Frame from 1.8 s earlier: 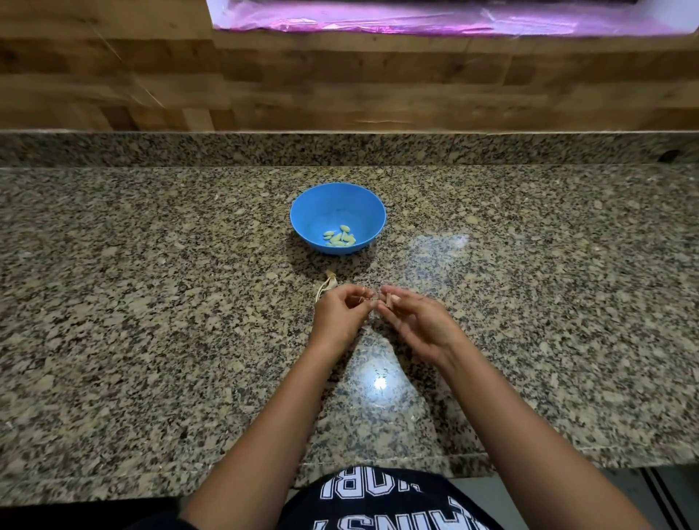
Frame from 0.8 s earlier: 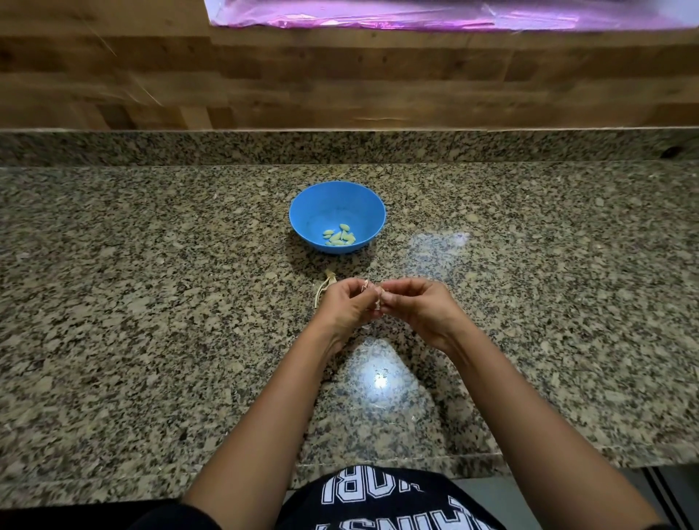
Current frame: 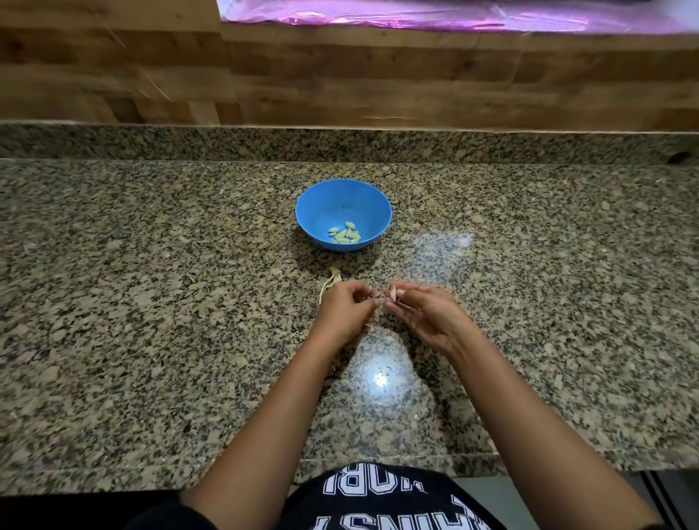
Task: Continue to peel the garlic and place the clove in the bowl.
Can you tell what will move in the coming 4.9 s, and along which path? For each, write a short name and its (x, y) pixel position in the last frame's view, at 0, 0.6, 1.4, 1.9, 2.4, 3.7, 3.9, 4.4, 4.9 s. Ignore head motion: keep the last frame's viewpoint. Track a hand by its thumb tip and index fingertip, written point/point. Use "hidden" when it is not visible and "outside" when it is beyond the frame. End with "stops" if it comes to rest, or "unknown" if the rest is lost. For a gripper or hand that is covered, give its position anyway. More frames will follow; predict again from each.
left hand: (381, 300)/(377, 296) (376, 284)/(379, 289) (386, 289)/(382, 286) (390, 292)/(386, 291) (386, 295)/(386, 296) (380, 298)/(379, 295) (378, 288)/(382, 289) (380, 278)/(385, 286) (376, 285)/(378, 285)

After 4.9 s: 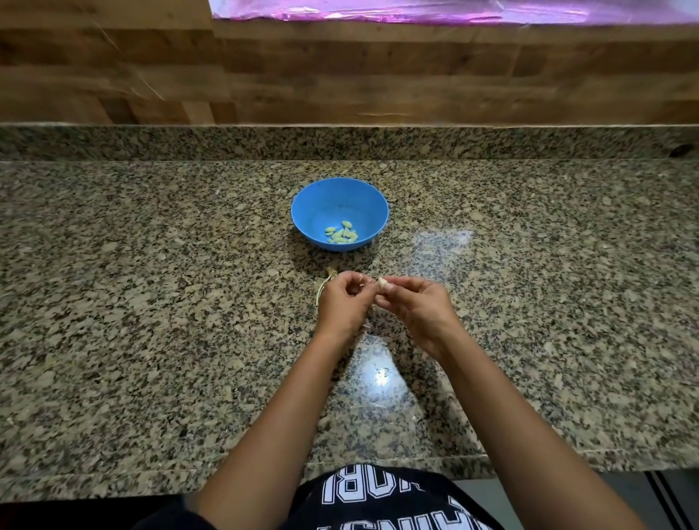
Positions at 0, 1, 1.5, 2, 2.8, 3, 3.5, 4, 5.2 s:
small garlic clove: (382, 283) (383, 297) (383, 289) (384, 285) (376, 291) (376, 293) (379, 295) (379, 306) (386, 291)
left hand: (373, 285)/(374, 285) (376, 294)/(361, 284) (372, 295)/(363, 285) (381, 289)/(375, 279) (372, 288)/(362, 283) (369, 290)/(360, 285) (376, 287)/(363, 284) (373, 301)/(367, 292) (374, 289)/(372, 293)
right hand: (383, 289)/(380, 284) (381, 302)/(381, 291) (382, 294)/(380, 280) (384, 293)/(387, 285) (396, 287)/(398, 282) (385, 289)/(381, 291) (381, 294)/(381, 295) (390, 286)/(386, 292) (388, 291)/(386, 281)

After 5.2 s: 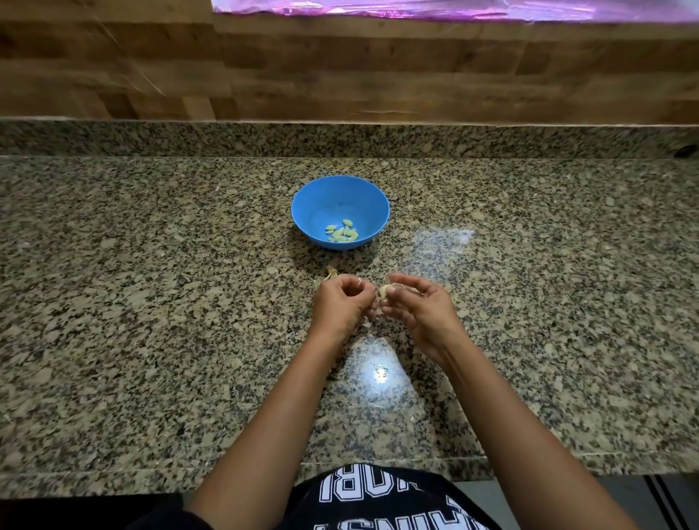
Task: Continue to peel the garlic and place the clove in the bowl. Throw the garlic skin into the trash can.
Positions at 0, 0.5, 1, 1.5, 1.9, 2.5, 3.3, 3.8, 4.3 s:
small garlic clove: (386, 291) (393, 288) (392, 284) (403, 287) stops
papery garlic skin scraps: hidden hidden hidden (378, 275) (376, 287) (341, 309) (416, 327) (378, 350) outside
left hand: (374, 289)/(372, 293) (388, 290)/(379, 277) (388, 287)/(375, 279) (378, 281)/(380, 275) (379, 286)/(376, 290) (331, 303)/(334, 299) (411, 319)/(405, 290) (367, 358)/(371, 356) outside
right hand: (388, 291)/(386, 280) (395, 295)/(390, 283) (386, 286)/(388, 281) (406, 291)/(403, 281) (421, 283)/(419, 279) (345, 315)/(352, 281) (423, 330)/(419, 323) (390, 359)/(387, 352) outside

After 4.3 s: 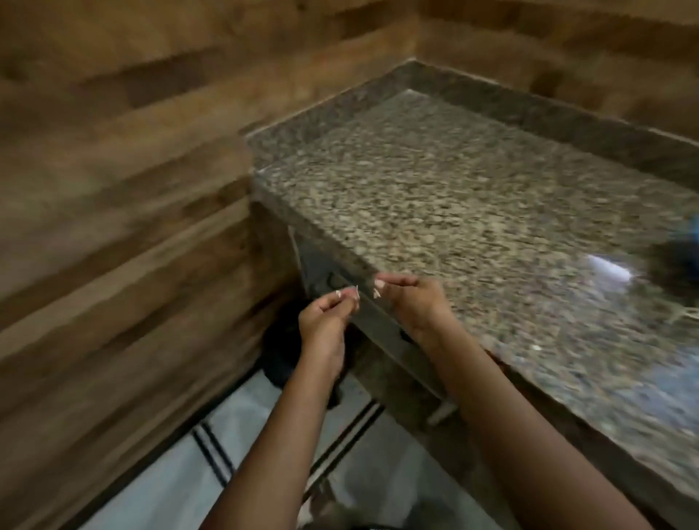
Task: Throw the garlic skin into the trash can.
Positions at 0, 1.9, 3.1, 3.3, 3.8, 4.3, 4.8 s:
papery garlic skin scraps: (367, 292) (289, 323) hidden hidden hidden hidden hidden
garlic piece with long dry stem: (688, 315) (688, 315) (688, 315) (688, 315) (691, 312) (694, 310) outside
left hand: (356, 294)/(356, 289) (276, 315)/(282, 315) outside outside outside (695, 300)/(678, 287) outside
right hand: (373, 286)/(370, 280) (291, 311)/(288, 311) outside outside outside outside outside

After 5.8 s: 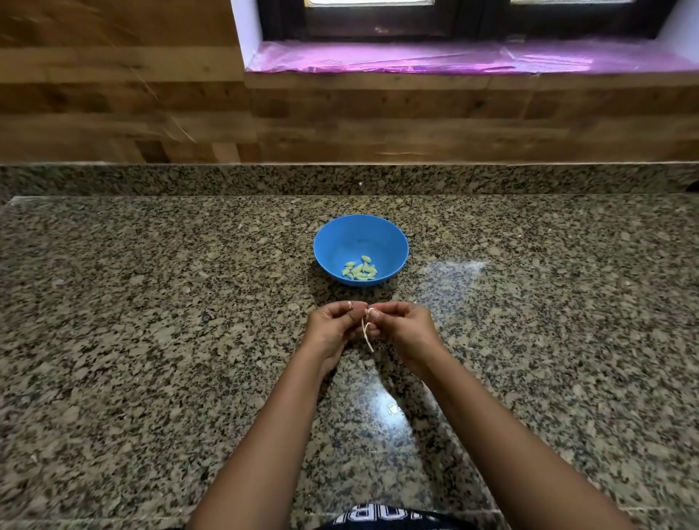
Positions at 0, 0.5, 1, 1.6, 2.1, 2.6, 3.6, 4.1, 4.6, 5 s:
garlic piece with long dry stem: (367, 319) (387, 316) (382, 322) (391, 327) (387, 325) (381, 323) (372, 335) (382, 341) (393, 339) (392, 331)
left hand: (363, 309)/(366, 308) (345, 309)/(344, 304) (379, 311)/(379, 311) (393, 331)/(390, 315) (388, 325)/(386, 317) (385, 322)/(370, 308) (374, 336)/(369, 330) (379, 339)/(380, 330) (386, 339)/(387, 324) (391, 331)/(387, 327)
right hand: (370, 314)/(369, 313) (386, 318)/(383, 312) (381, 322)/(381, 319) (390, 328)/(389, 327) (395, 326)/(388, 326) (384, 322)/(383, 325) (379, 338)/(375, 337) (382, 341)/(385, 339) (397, 339)/(388, 338) (395, 332)/(384, 338)

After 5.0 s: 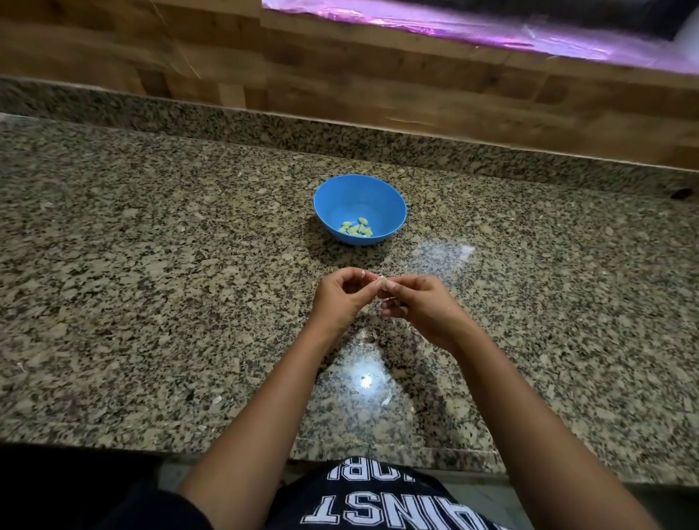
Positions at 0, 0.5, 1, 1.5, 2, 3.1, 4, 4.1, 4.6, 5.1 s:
garlic piece with long dry stem: (383, 282) (380, 282) (379, 289) (366, 282) (377, 281) (386, 284) (377, 280) (377, 278) (379, 287) (384, 288)
left hand: (381, 284)/(378, 281) (376, 280)/(378, 279) (374, 285)/(376, 283) (357, 277)/(361, 273) (372, 279)/(375, 273) (386, 288)/(382, 283) (379, 280)/(372, 276) (379, 281)/(372, 277) (372, 280)/(374, 288) (354, 283)/(347, 286)
right hand: (385, 285)/(374, 290) (379, 282)/(375, 290) (379, 291)/(375, 299) (381, 285)/(381, 286) (379, 277)/(373, 275) (387, 286)/(386, 284) (378, 281)/(381, 285) stops

